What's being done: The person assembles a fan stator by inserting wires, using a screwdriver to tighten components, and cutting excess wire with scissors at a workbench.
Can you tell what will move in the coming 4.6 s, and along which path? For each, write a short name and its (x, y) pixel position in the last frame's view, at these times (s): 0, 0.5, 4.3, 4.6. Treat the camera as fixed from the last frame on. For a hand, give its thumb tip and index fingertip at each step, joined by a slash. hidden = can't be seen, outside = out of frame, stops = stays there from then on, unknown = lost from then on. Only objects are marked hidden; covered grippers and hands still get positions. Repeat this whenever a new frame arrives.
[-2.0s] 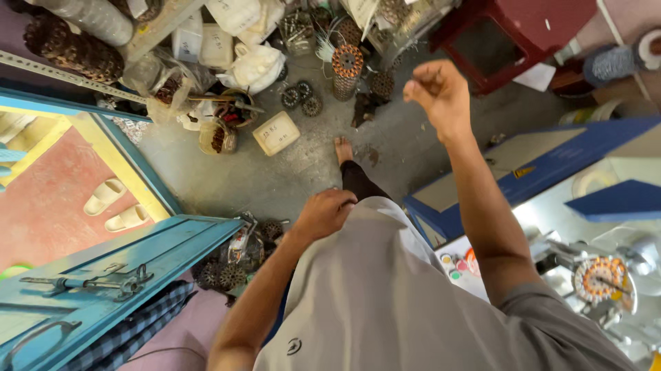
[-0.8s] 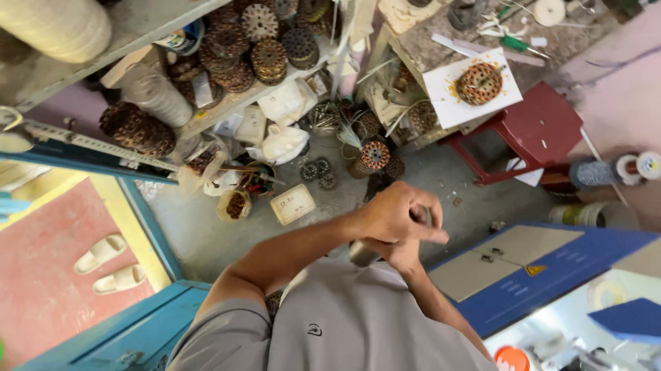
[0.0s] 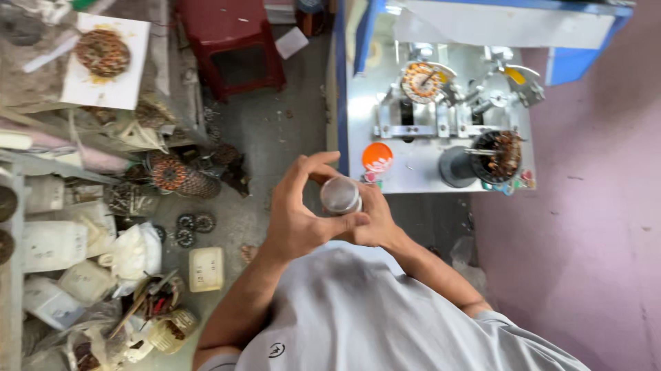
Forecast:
steel water bottle: (341, 201) (459, 183) outside outside
steel bottle cap: (339, 195) (482, 172) hidden hidden
left hand: (364, 214)/(345, 165) (518, 178)/(503, 136) (408, 180)/(395, 179) (385, 189)/(368, 194)
right hand: (333, 225)/(331, 204) (457, 207)/(463, 186) outside unknown

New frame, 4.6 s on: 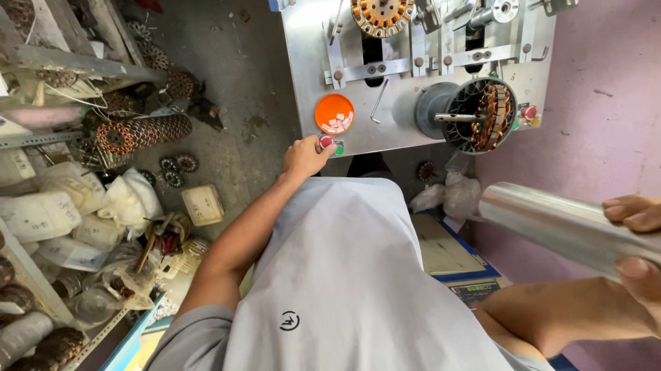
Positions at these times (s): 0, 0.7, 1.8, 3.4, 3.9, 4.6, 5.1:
steel water bottle: outside (629, 208) (625, 215) hidden hidden hidden (357, 172)
steel bottle cap: hidden hidden hidden hidden hidden (303, 181) (312, 229)
left hand: (333, 145)/(317, 150) (320, 160)/(304, 164) (327, 154)/(308, 161) unknown

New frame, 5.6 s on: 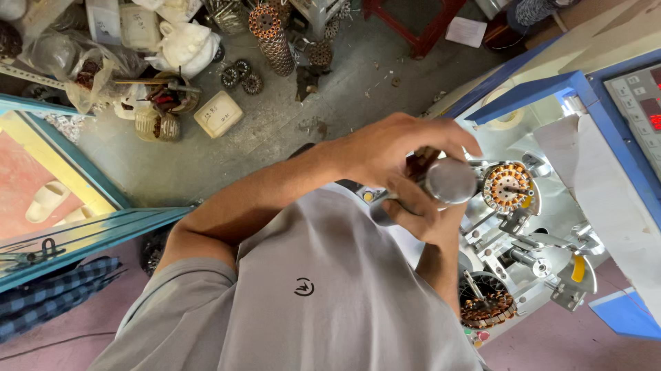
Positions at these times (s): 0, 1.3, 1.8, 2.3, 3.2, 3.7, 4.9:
steel water bottle: (411, 198) outside hidden hidden hidden hidden hidden
steel bottle cap: (450, 180) outside hidden hidden hidden hidden hidden
copper-wound stator with shaft: (487, 308) (487, 308) (487, 308) (487, 308) (487, 308) (519, 302) (539, 299)
left hand: (446, 190)/(466, 145) outside outside outside (469, 290)/(484, 278) (516, 296)/(528, 283) (510, 285)/(510, 281)
right hand: (394, 202)/(419, 164) (298, 36)/outside outside (401, 197)/(411, 193) (435, 352)/(445, 350) (508, 322)/(513, 321) (523, 288)/(533, 289)

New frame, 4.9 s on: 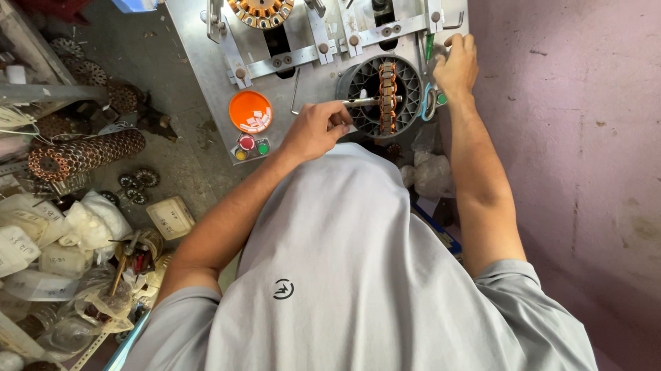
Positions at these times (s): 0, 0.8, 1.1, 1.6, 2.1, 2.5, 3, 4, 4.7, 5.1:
copper-wound stator with shaft: (387, 98) (386, 106) (391, 107) (405, 106) (408, 111) (410, 106) (418, 110) (425, 101) (422, 95) (418, 93)
green-handled screwdriver: (429, 46) (468, 50) (485, 94) (456, 137) (441, 146) (451, 119) (476, 128) (475, 124) (450, 117) (448, 114)
left hand: (348, 127)/(346, 122) (394, 136)/(403, 68) (396, 133)/(414, 65) (394, 109)/(420, 83) (406, 114)/(421, 97) (405, 114)/(422, 81) (414, 114)/(427, 74) (409, 113)/(433, 67) (406, 106)/(423, 65) (393, 102)/(405, 64)
right hand: (441, 56)/(447, 44) (468, 45)/(474, 38) (502, 94)/(501, 90) (436, 125)/(471, 129) (428, 133)/(450, 148) (433, 113)/(458, 120) (461, 117)/(491, 129) (448, 111)/(449, 112) (421, 119)/(429, 121) (421, 113)/(428, 115)

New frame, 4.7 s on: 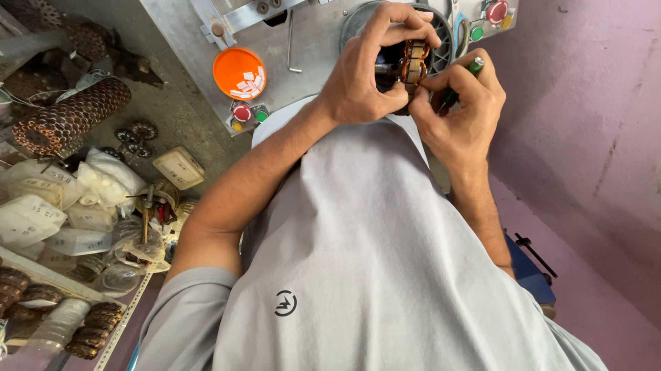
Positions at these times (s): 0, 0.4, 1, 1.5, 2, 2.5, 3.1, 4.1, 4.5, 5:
copper-wound stator with shaft: (413, 68) (407, 68) (404, 45) stops
green-handled screwdriver: (460, 82) (457, 78) (483, 53) (475, 59) (474, 53) (475, 39) (474, 30) (471, 18) (473, 15) (456, 78)
small white insulation strip: hidden hidden hidden hidden hidden hidden hidden hidden (277, 87) (306, 90)
left hand: (401, 78)/(413, 23) (382, 77)/(388, 28) (272, 80)/(270, 77) (269, 79)/(267, 71) (274, 82)/(273, 71) (274, 81)/(277, 72) (276, 81)/(271, 71) (275, 75)/(271, 75) (276, 83)/(269, 83) (301, 92)/(296, 83)
right hand: (423, 88)/(433, 91) (423, 81)/(431, 82) (477, 28)/(472, 35) (466, 36)/(461, 39) (459, 34)/(462, 28) (455, 19)/(454, 18) (448, 20)/(451, 19) (444, 14)/(451, 12) (445, 13)/(454, 6) (411, 57)/(413, 47)

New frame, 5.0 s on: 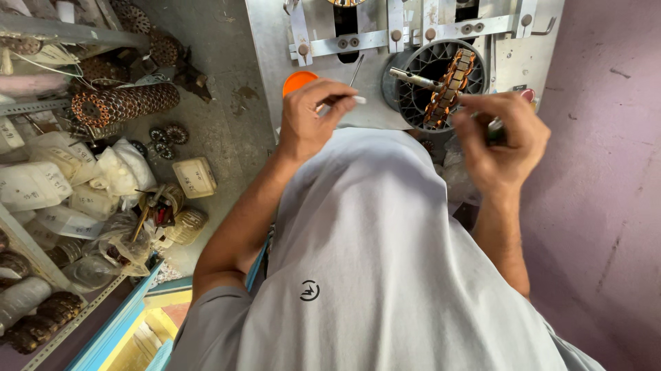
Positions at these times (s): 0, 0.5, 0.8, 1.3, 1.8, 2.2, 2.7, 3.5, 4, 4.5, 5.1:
copper-wound stator with shaft: (450, 87) (450, 87) (450, 87) (450, 87) (450, 87) (450, 87) (450, 87) (454, 132) stops
green-handled screwdriver: (493, 132) (446, 145) (469, 146) (462, 149) (462, 154) (478, 160) (478, 164) (473, 164) (503, 145) (506, 136) (496, 144)
small white insulation strip: (357, 100) (405, 137) (428, 132) (424, 132) (428, 138) (448, 136) (454, 138) stops
small white insulation strip: hidden (401, 135) (365, 108) hidden hidden hidden hidden hidden hidden hidden hidden
left hand: (352, 101)/(352, 91) (398, 135)/(400, 126) (356, 111)/(357, 104) (381, 118)/(380, 101) (420, 137)/(422, 130) (441, 138)/(448, 126) (452, 136)/(459, 126) (454, 127)/(475, 117) (456, 126)/(477, 116) (450, 138)/(481, 114) (443, 137)/(475, 119)
right hand: (462, 103)/(466, 97) (407, 140)/(418, 135) (436, 133)/(445, 133) (433, 137)/(438, 132) (430, 141)/(441, 135) (450, 140)/(456, 139) (454, 137)/(466, 137) (460, 143)/(467, 142) (465, 141)/(475, 133) (463, 132)/(473, 128) (459, 140)/(470, 137)

